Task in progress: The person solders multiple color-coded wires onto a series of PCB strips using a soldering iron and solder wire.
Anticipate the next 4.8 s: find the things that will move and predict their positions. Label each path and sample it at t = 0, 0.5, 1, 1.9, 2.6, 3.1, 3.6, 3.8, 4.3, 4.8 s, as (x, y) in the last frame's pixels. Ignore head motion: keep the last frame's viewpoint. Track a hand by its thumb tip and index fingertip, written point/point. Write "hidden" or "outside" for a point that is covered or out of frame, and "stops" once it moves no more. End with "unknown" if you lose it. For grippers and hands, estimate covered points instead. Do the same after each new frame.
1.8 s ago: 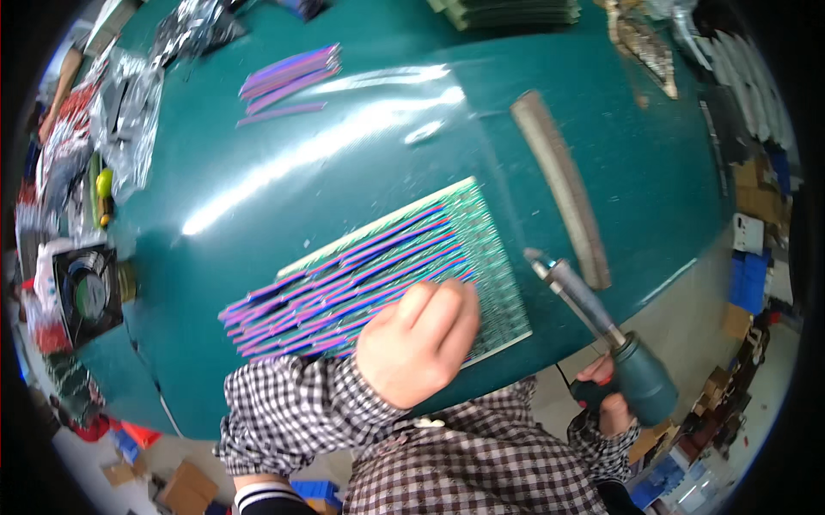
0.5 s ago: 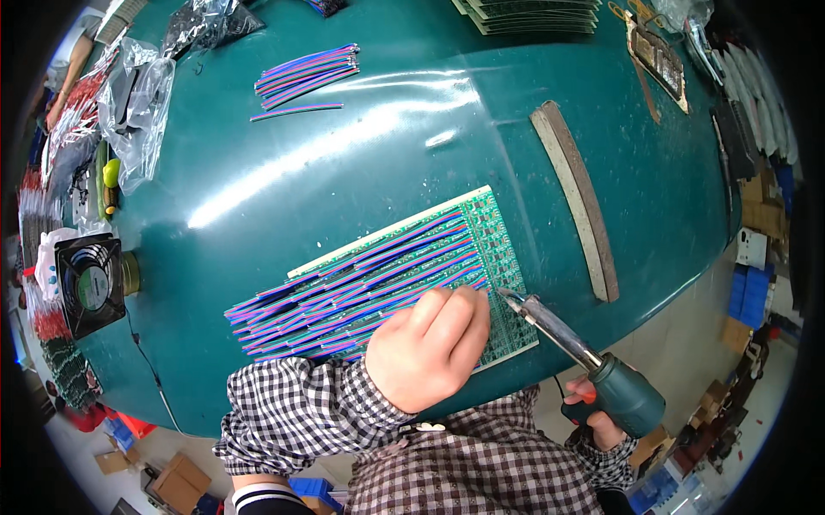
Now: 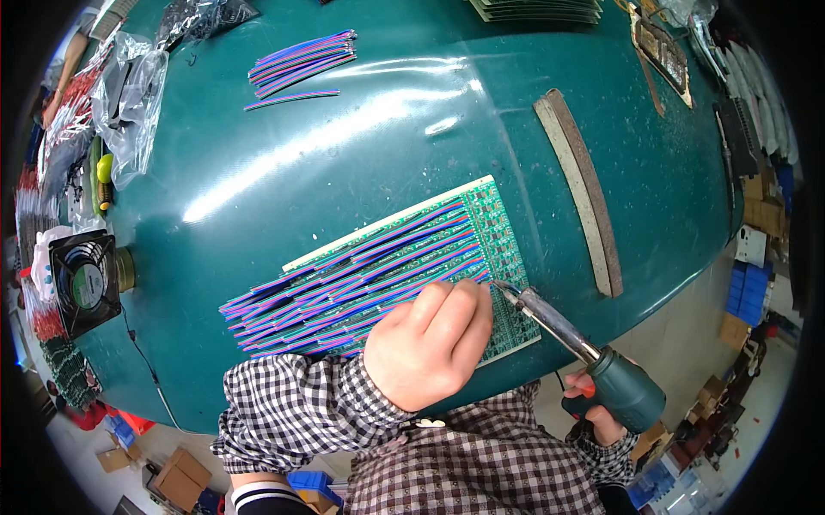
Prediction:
green soldering gun: (612, 371) (613, 371) (616, 378) (609, 380) (601, 382) (608, 380) (647, 335) (673, 313) (682, 285) (678, 314)
red-green-blue ribbon wire: (291, 97) (291, 97) (291, 97) (291, 97) (291, 97) (291, 97) (291, 97) (291, 97) (334, 126) (478, 296)
left hand: (460, 330)/(482, 288) (460, 331)/(481, 289) (459, 329)/(481, 287) (459, 326)/(481, 286) (459, 323)/(481, 286) (459, 324)/(480, 287) (460, 326)/(481, 286) (437, 350)/(469, 303) (322, 125)/(309, 118) (419, 316)/(461, 291)
right hand: (577, 412)/(581, 369) (573, 415)/(580, 370) (582, 424)/(580, 384) (568, 427)/(572, 392) (556, 429)/(578, 381) (564, 429)/(573, 387) (639, 384)/(614, 341) (671, 352)/(640, 308) (683, 320)/(649, 283) (676, 351)/(642, 306)

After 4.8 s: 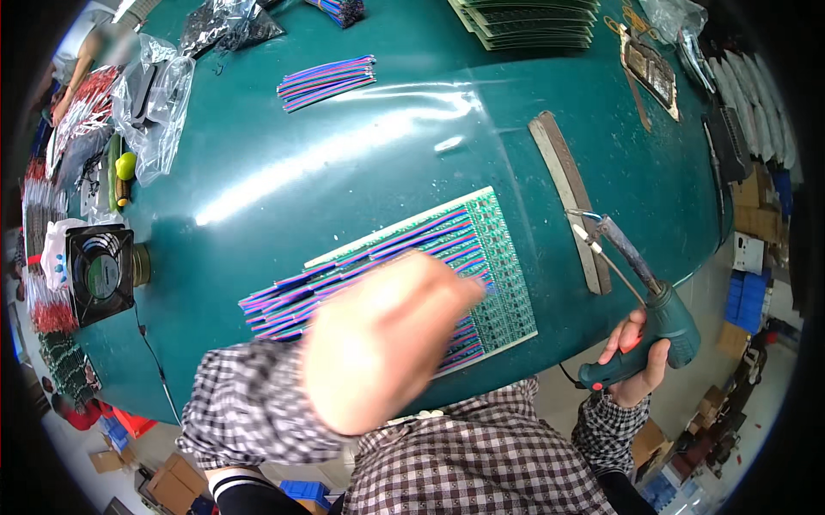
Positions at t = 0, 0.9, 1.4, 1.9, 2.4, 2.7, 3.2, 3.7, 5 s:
green soldering gun: (666, 313) (615, 371) (598, 375) stops
left hand: (431, 306)/(468, 283) (470, 327)/(488, 293) unknown
right hand: (666, 347)/(632, 308) (587, 416)/(599, 359) (561, 417)/(569, 390) (564, 414)/(570, 385) (572, 416)/(572, 385) (572, 414)/(572, 390) (565, 415)/(571, 389) (565, 417)/(570, 390) (564, 418)/(567, 395)

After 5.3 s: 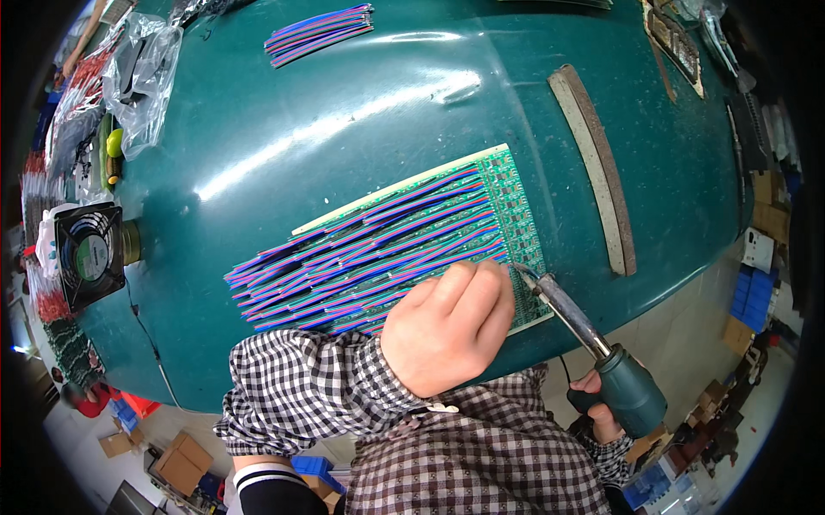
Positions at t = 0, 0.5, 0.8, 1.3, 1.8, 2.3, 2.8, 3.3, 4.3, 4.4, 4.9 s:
green soldering gun: (619, 367) (622, 364) (621, 364) (618, 369) (616, 370) (616, 371) (616, 371) (612, 371) (647, 341) (649, 340) (658, 327)
left hand: (481, 307)/(503, 270) (480, 307)/(500, 273) (482, 310)/(504, 274) (479, 306)/(499, 271) (479, 309)/(502, 272) (479, 314)/(498, 274) (480, 310)/(501, 272) (479, 309)/(502, 272) (474, 309)/(499, 271) (475, 311)/(501, 271) (454, 306)/(490, 269)
right hand: (578, 411)/(580, 384) (587, 406)/(582, 384) (581, 413)/(600, 359) (575, 411)/(580, 386) (575, 415)/(578, 389) (576, 415)/(579, 389) (573, 416)/(575, 386) (580, 414)/(580, 381) (638, 389)/(610, 338) (639, 386)/(611, 336) (650, 376)/(621, 321)

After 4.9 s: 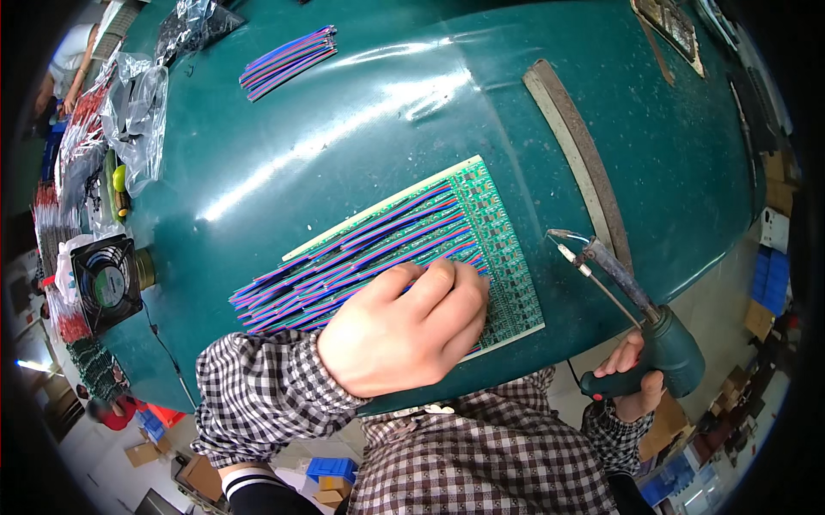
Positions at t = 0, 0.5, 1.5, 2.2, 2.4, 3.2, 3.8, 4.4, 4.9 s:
green soldering gun: (663, 331) (669, 330) (678, 328) (680, 315) (680, 315) (686, 315) stops
left hand: (442, 319)/(475, 282) (444, 310)/(477, 277) (458, 312)/(482, 283) (473, 271)/(472, 266) (474, 271)/(471, 264) (455, 331)/(489, 282) (493, 344)/(502, 283) (491, 334)/(499, 280) (487, 332)/(499, 286)
right hand: (652, 384)/(625, 324) (660, 379)/(629, 328) (671, 381)/(642, 323) (674, 366)/(642, 309) (674, 362)/(641, 312) (680, 364)/(649, 311) stops

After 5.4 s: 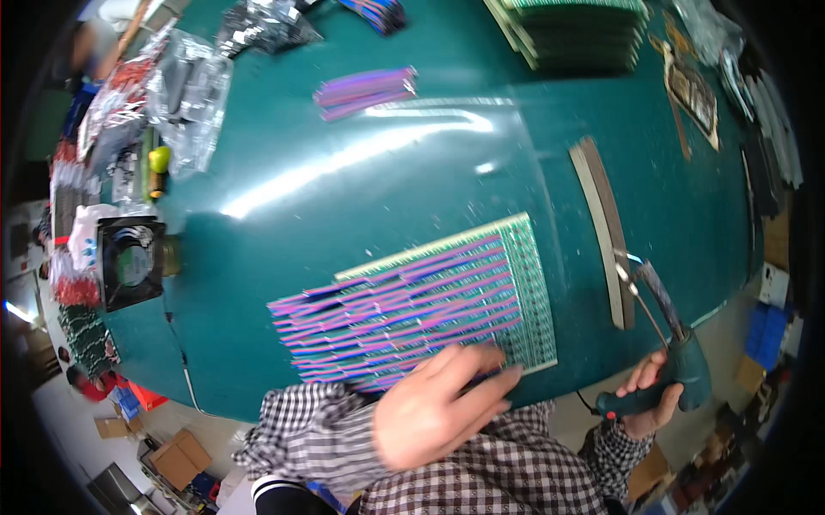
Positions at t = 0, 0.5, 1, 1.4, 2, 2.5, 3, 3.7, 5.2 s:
green soldering gun: (685, 353) (689, 333) (680, 336) (678, 361) (645, 393) (638, 399) (626, 405) (619, 407) (627, 403)
red-green-blue ribbon wire: hidden (402, 128) (387, 125) (509, 330) (513, 320) (514, 319) (514, 317) (517, 318) (523, 317)
red-green-blue ribbon wire: hidden (411, 134) (397, 131) (375, 133) stops
left hand: (492, 403)/(519, 358) (390, 137)/(383, 128) (376, 133)/(379, 113) (475, 345)/(502, 327) (497, 355)/(513, 326) (497, 352)/(518, 324) (500, 346)/(513, 325) (501, 349)/(515, 329) (504, 351)/(523, 325)
right hand: (679, 392)/(655, 349) (685, 366)/(661, 333) (675, 368)/(650, 333) (670, 405)/(645, 355) (628, 435)/(620, 383) (618, 446)/(607, 398) (592, 446)/(603, 398) (579, 445)/(585, 415) (589, 446)/(596, 406)

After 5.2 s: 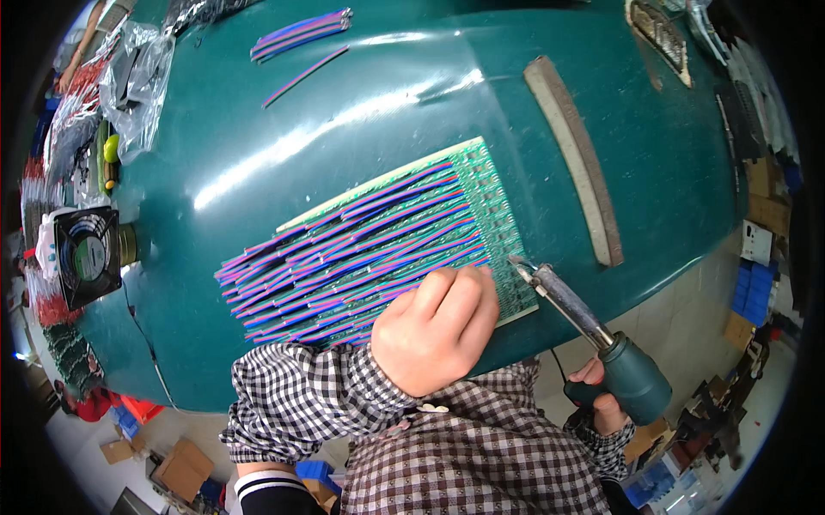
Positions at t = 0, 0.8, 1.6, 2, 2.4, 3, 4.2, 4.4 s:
green soldering gun: (620, 355) (729, 264) (602, 364) (599, 364) (606, 366) (608, 367) (602, 367) (600, 368)
left hand: (468, 307)/(485, 273) (456, 310)/(475, 274) (462, 306)/(473, 281) stops
right hand: (584, 407)/(585, 362) (723, 300)/(705, 257) (564, 414)/(568, 378) (558, 413)/(568, 374) (564, 415)/(567, 380) (570, 415)/(565, 382) (564, 417)/(568, 383) (559, 419)/(568, 376)

